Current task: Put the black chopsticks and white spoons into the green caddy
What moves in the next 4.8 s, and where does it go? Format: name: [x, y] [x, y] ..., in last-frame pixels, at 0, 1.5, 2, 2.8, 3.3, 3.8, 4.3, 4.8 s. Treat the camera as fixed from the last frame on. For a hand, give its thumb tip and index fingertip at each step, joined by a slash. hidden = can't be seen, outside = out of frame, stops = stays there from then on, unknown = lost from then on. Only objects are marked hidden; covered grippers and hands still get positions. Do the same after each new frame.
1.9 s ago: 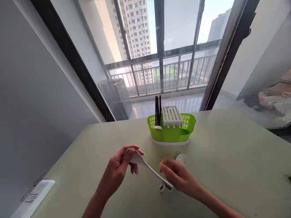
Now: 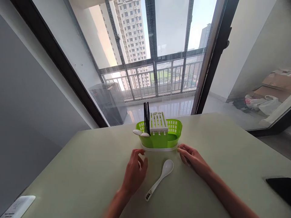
green utensil caddy: [159, 135] [159, 135] [159, 135] [159, 135] [177, 128] [194, 122] stops
white soup spoon: [161, 179] [130, 120] [135, 126] [176, 117] stops
left hand: [145, 158]/[145, 154] [129, 120]/[123, 114] [137, 126]/[132, 122] [149, 150]/[144, 135] [170, 142]/[158, 130] [189, 135]/[174, 123] [164, 150]/[161, 141] [127, 162]/[129, 164]

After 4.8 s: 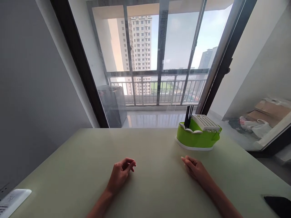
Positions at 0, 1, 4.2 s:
right hand: [183, 159]/[189, 167] [181, 160]/[189, 168] [200, 150]/[208, 140]

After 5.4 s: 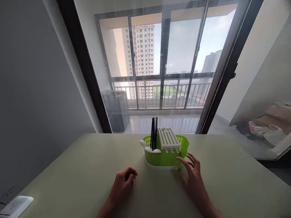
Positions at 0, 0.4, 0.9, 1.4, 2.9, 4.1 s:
green utensil caddy: [166, 152] [164, 158] [165, 160] stops
bunch of black chopsticks: [154, 134] [154, 134] [153, 138] [151, 136] outside outside
left hand: [132, 177]/[137, 178] [127, 159]/[129, 161] [156, 130]/[151, 125] [147, 118]/[145, 120] [99, 170]/[95, 166] [158, 160]/[152, 155]
right hand: [180, 169]/[178, 160] [179, 173]/[175, 167] [180, 176]/[174, 168] [180, 175]/[174, 167] [175, 188]/[171, 185] [173, 185]/[171, 185]

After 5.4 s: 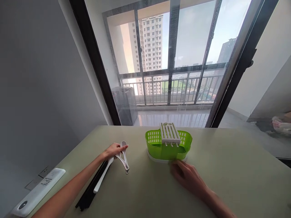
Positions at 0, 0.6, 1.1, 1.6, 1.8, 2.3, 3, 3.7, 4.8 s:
green utensil caddy: [168, 145] [168, 145] [168, 145] [168, 145] [168, 145] [163, 141] [122, 135] stops
white soup spoon: [122, 160] [123, 168] [120, 181] [118, 180] stops
white soup spoon: [104, 174] [107, 178] [100, 187] [107, 178] stops
white soup spoon: [125, 155] [126, 162] [126, 168] [125, 170] [126, 167] stops
left hand: [129, 146]/[122, 153] [131, 151]/[124, 157] [132, 156]/[126, 161] [135, 150]/[129, 149] [158, 140]/[156, 133] [169, 143]/[170, 133] [123, 132]/[124, 125] [181, 169]/[185, 166] [180, 167]/[184, 167]
right hand: [174, 168]/[173, 169] [174, 167]/[173, 169] [174, 167]/[173, 169] [174, 168]/[173, 169] [174, 167]/[173, 169] [175, 167]/[173, 168] [174, 167]/[172, 169] [172, 176]/[170, 180] [173, 175]/[171, 181]

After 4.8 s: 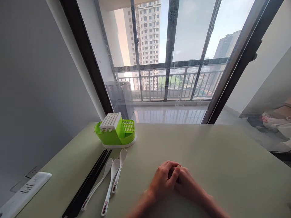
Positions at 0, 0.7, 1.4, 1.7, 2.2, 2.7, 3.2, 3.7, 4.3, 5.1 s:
left hand: [180, 169]/[183, 168] [180, 169]/[183, 168] [180, 169]/[183, 168] [180, 169]/[183, 168] [180, 169]/[183, 168] [180, 169]/[183, 169] [180, 169]/[183, 168] [180, 169]/[183, 168] [169, 174]/[172, 166] [89, 182]/[90, 172]
right hand: [171, 177]/[169, 183] [171, 177]/[169, 183] [171, 177]/[170, 184] [170, 178]/[169, 183] [171, 178]/[169, 183] [171, 178]/[169, 184] [171, 178]/[169, 184] [171, 178]/[169, 183] [168, 176]/[165, 177] [167, 176]/[165, 179]

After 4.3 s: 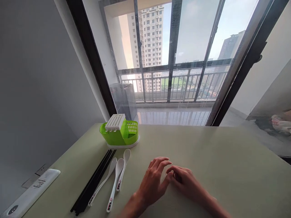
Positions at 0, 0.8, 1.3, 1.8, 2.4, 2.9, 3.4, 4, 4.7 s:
bunch of black chopsticks: [94, 181] [94, 181] [96, 178] [96, 176] [96, 174] [91, 172] [119, 175] [152, 179] [163, 183]
left hand: [172, 174]/[175, 166] [95, 178]/[96, 169] [93, 183]/[91, 173] [93, 183]/[90, 180] [89, 181]/[90, 181] [87, 180]/[87, 176] unknown
right hand: [171, 176]/[168, 178] [170, 176]/[168, 179] [170, 176]/[168, 179] [171, 176]/[168, 178] [171, 175]/[168, 177] [172, 174]/[169, 175] [176, 172]/[173, 170] [177, 174]/[173, 166] [176, 173]/[171, 169]

